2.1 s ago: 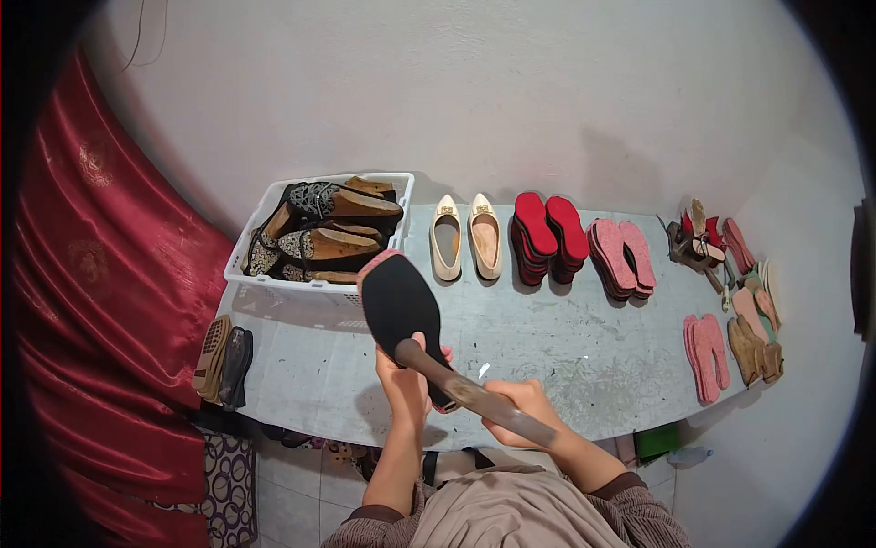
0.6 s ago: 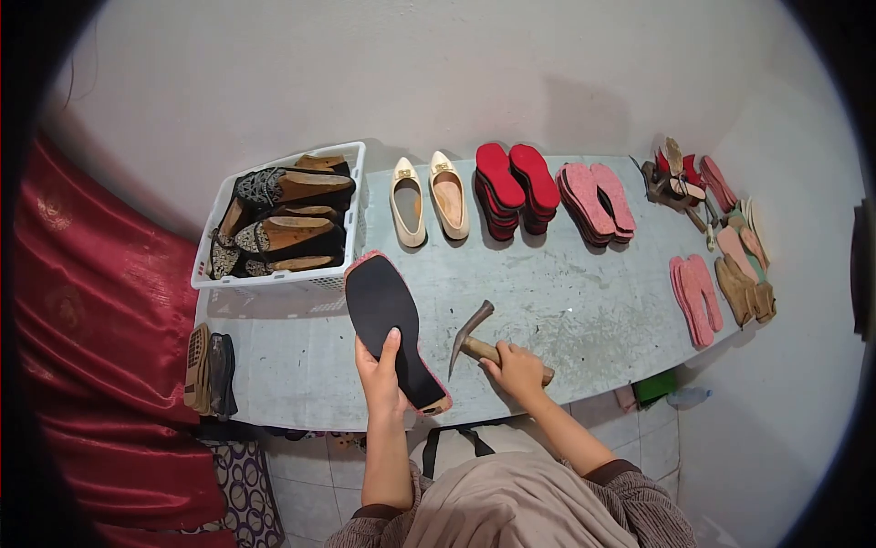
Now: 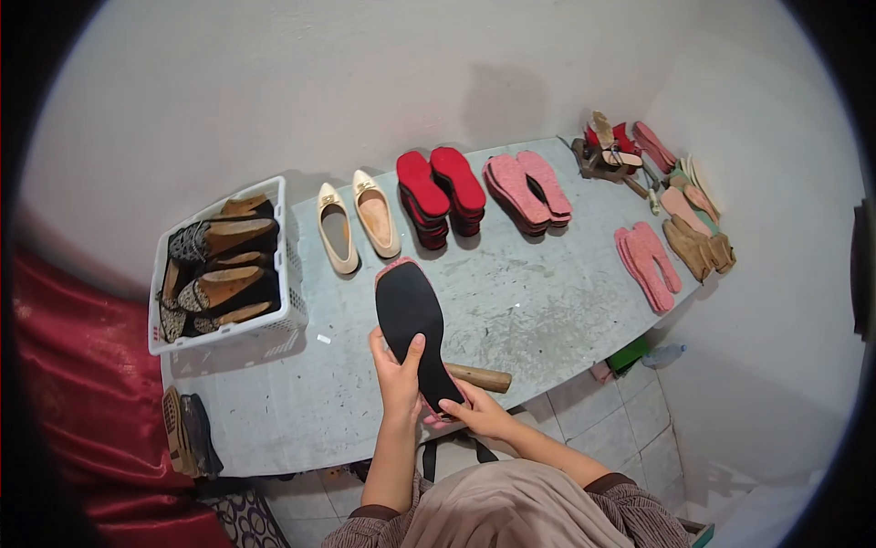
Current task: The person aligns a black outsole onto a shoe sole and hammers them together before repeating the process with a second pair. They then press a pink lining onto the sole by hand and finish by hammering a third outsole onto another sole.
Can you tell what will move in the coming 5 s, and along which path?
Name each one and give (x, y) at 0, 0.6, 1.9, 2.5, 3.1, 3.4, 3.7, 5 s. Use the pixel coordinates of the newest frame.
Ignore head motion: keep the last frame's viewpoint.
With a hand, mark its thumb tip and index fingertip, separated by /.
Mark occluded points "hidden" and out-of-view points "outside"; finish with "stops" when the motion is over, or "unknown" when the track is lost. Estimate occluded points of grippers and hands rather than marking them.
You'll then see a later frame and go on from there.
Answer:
pink sole with black outsole attached: (416, 336) (502, 293) (546, 184) stops
pink sole with tan underside: (645, 269) (645, 269) (645, 269) (645, 269) (645, 269) (645, 269) (640, 267) (342, 355)
left hand: (419, 337)/(397, 319) (516, 292)/(486, 276) (540, 176)/(525, 178) (541, 171)/(528, 170) (545, 174)/(541, 171) (574, 217)/(570, 203) (570, 288)/(565, 279) (239, 459)/(235, 459)
right hand: (443, 402)/(431, 378) (547, 354)/(540, 320) (575, 207)/(568, 195) (567, 210)/(564, 197) (571, 220)/(569, 206) (626, 241)/(635, 221) (642, 281)/(655, 261) (335, 385)/(336, 380)

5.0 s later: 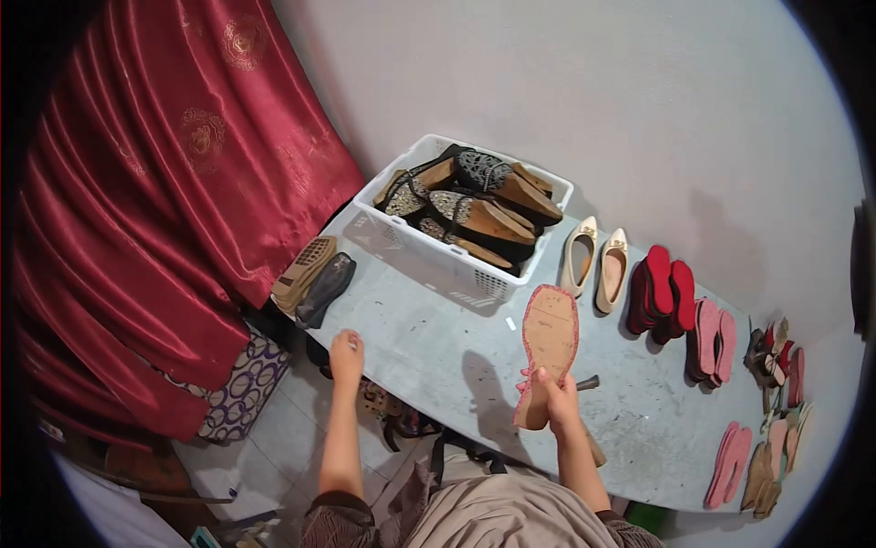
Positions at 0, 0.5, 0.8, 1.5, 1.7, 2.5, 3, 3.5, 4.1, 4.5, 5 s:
pink sole with tan underside: (546, 351) (509, 349) (487, 345) (476, 337) (479, 341) (470, 347) (470, 348) (480, 336) (491, 344) (486, 341) (483, 343)
black rubber outsole: (326, 288) (332, 280) (339, 280) (410, 298) (392, 304) (371, 306) stops
black rubber outsole: hidden hidden (324, 274) (324, 274) (324, 274) (330, 276) (329, 278) (369, 267) (457, 299) (443, 298) (449, 302)
left hand: (358, 340)/(354, 337) (327, 307)/(316, 288) (330, 298)/(325, 289) (395, 317)/(400, 316) (381, 319)/(382, 315) (328, 301)/(315, 279) (316, 289)/(309, 281) (362, 298)/(366, 286) (448, 333)/(452, 318) (439, 332)/(440, 316) (438, 333)/(442, 317)
right hand: (541, 368)/(533, 364) (497, 355)/(495, 355) (476, 347)/(473, 349) (491, 327)/(462, 333) (492, 332)/(466, 339) (480, 336)/(456, 343) (480, 337)/(457, 343) (503, 327)/(469, 325) (508, 331)/(484, 323) (508, 334)/(479, 328) (500, 329)/(468, 326)

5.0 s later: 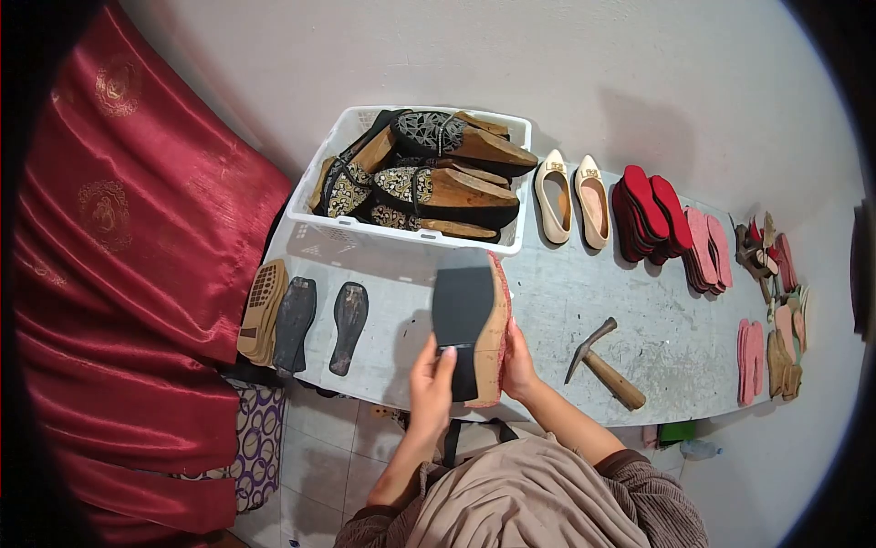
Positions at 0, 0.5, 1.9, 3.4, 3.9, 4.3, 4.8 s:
hammer with wooden handle: (602, 370) (602, 370) (602, 370) (689, 332) (724, 348) (710, 337) (704, 336)
pink sole with tan underside: (491, 330) (480, 322) (609, 328) (670, 348) (697, 333) (705, 334) (697, 336)
black rubber outsole: (461, 322) (490, 319) (655, 328) (711, 343) (739, 331) (747, 337) (738, 338)
left hand: (450, 350)/(445, 326) (479, 356)/(458, 326) (616, 300)/(603, 285) (675, 332)/(647, 321) (702, 320)/(677, 303) (708, 324)/(687, 305) (701, 319)/(678, 301)
right hand: (514, 316)/(474, 321) (514, 319)/(481, 313) (616, 381)/(607, 353) (716, 359)/(700, 350) (721, 358)/(724, 349) (721, 354)/(726, 341) (721, 348)/(727, 340)

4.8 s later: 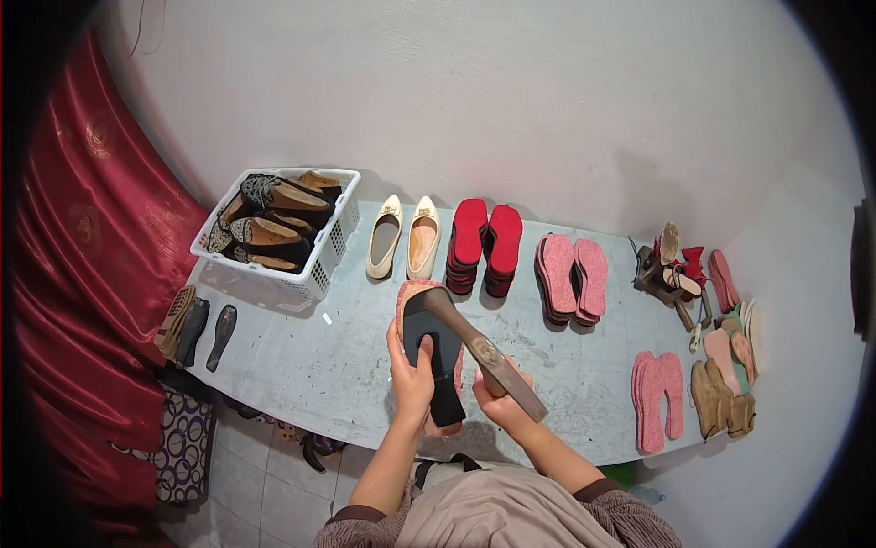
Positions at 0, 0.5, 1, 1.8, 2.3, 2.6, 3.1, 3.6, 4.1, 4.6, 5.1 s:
hammer with wooden handle: (489, 364) (485, 355) (463, 363) (471, 367) (480, 376) (466, 385) (476, 372) (482, 396) (460, 412) (455, 408) (453, 406)
pink sole with tan underside: (431, 356) (423, 361) (426, 359) (411, 361) (420, 362) (429, 365) (410, 362) (393, 354) (374, 352) (364, 349) (331, 341)
black rubber outsole: (435, 355) (427, 357) (432, 359) (417, 359) (424, 360) (436, 363) (414, 361) (397, 350) (378, 347) (366, 343) (338, 337)
left hand: (426, 336)/(402, 317) (419, 341)/(395, 322) (423, 344)/(395, 324) (409, 343)/(382, 323) (421, 346)/(392, 324) (435, 351)/(402, 327) (407, 345)/(380, 328) (385, 340)/(355, 329) (368, 337)/(338, 328) (354, 333)/(325, 325) (321, 339)/(295, 338)
right hand: (476, 376)/(485, 366) (482, 374)/(487, 360) (473, 386)/(474, 377) (481, 391)/(484, 382) (488, 399)/(491, 389) (472, 407)/(480, 391) (478, 395)/(480, 380) (473, 406)/(477, 391) (461, 421)/(468, 406) (469, 421)/(471, 409) (467, 435)/(469, 417)

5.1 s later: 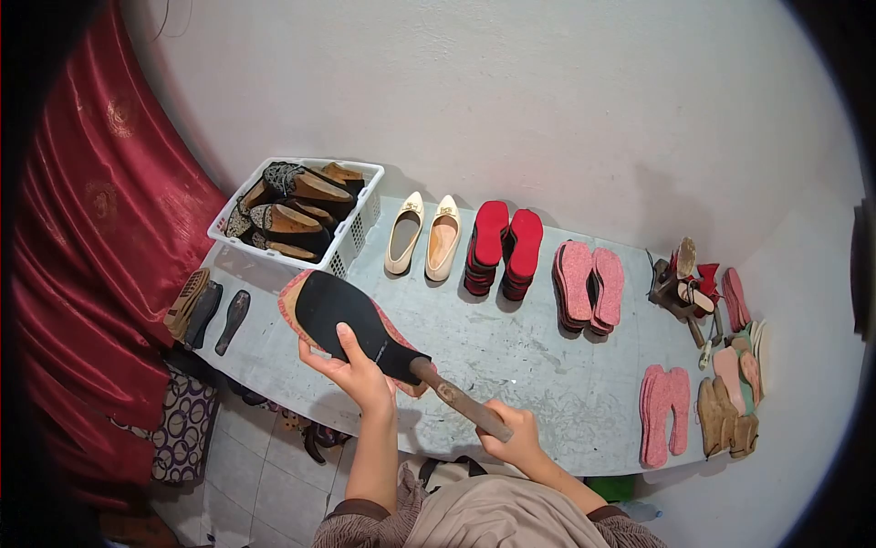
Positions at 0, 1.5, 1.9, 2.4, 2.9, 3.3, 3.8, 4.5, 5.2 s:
hammer with wooden handle: (465, 404) (470, 409) (473, 414) (486, 391) (480, 379) (497, 378) (486, 365) (475, 361) (478, 402)
pink sole with tan underside: (349, 330) (388, 348) (389, 348) (416, 350) (426, 360) (416, 355) (414, 355) (417, 357) (409, 354)
black rubber outsole: (356, 327) (392, 344) (393, 345) (420, 349) (432, 360) (422, 357) (418, 355) (421, 358) (414, 354)
left hand: (339, 327)/(312, 325) (382, 334)/(354, 324) (384, 337)/(355, 327) (432, 348)/(382, 325) (443, 354)/(399, 330) (432, 348)/(389, 325) (428, 343)/(384, 321) (434, 350)/(392, 324) (423, 348)/(383, 324)
right hand: (476, 435)/(480, 417) (483, 420)/(484, 407) (486, 425)/(487, 410) (490, 409)/(492, 399) (483, 400)/(489, 387) (476, 386)/(486, 368) (484, 373)/(488, 367) (478, 370)/(485, 361) (456, 407)/(470, 392)

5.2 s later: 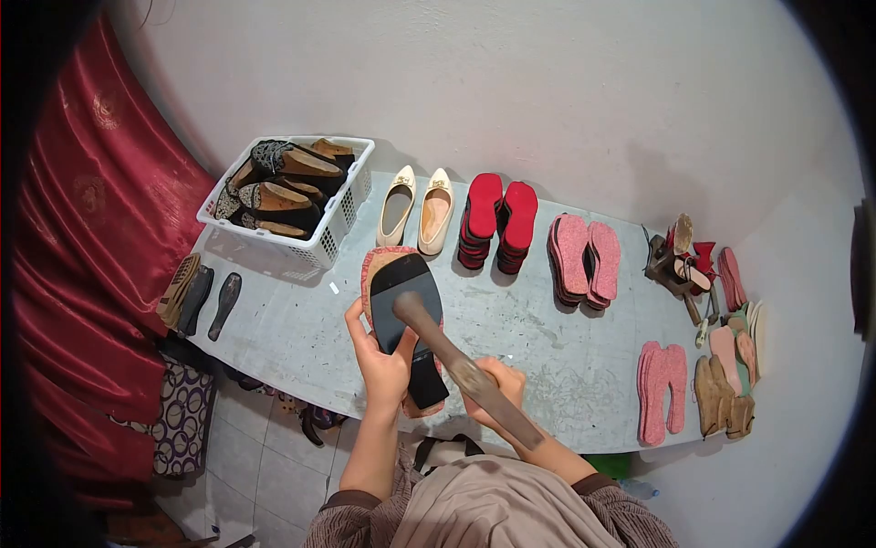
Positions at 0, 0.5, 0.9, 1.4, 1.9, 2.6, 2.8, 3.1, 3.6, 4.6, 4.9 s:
hammer with wooden handle: (475, 378) (470, 337) (466, 381) (479, 389) (506, 402) (501, 345) (506, 370) (478, 382) (479, 397) (466, 373) (468, 376)
pink sole with tan underside: (402, 329) (406, 335) (412, 341) (418, 343) (407, 342) (421, 337) (404, 326) (376, 313) (342, 321) (335, 333) (379, 329)
black rubber outsole: (408, 329) (410, 336) (418, 341) (424, 343) (412, 342) (426, 337) (409, 323) (380, 310) (346, 319) (336, 330) (382, 325)
left hand: (417, 322)/(375, 298) (422, 327)/(380, 303) (423, 333)/(381, 310) (434, 336)/(390, 313) (422, 335)/(378, 313) (436, 329)/(397, 302) (414, 316)/(365, 298) (383, 305)/(334, 299) (337, 313)/(297, 322) (321, 319)/(289, 318) (377, 315)/(341, 298)
right hand: (452, 383)/(466, 367) (463, 357)/(468, 340) (466, 394)/(473, 381) (473, 401)/(477, 391) (480, 399)/(483, 390) (493, 365)/(501, 353) (490, 383)/(496, 367) (481, 397)/(485, 384) (480, 406)/(485, 395) (468, 386)/(484, 374) (462, 382)/(476, 369)

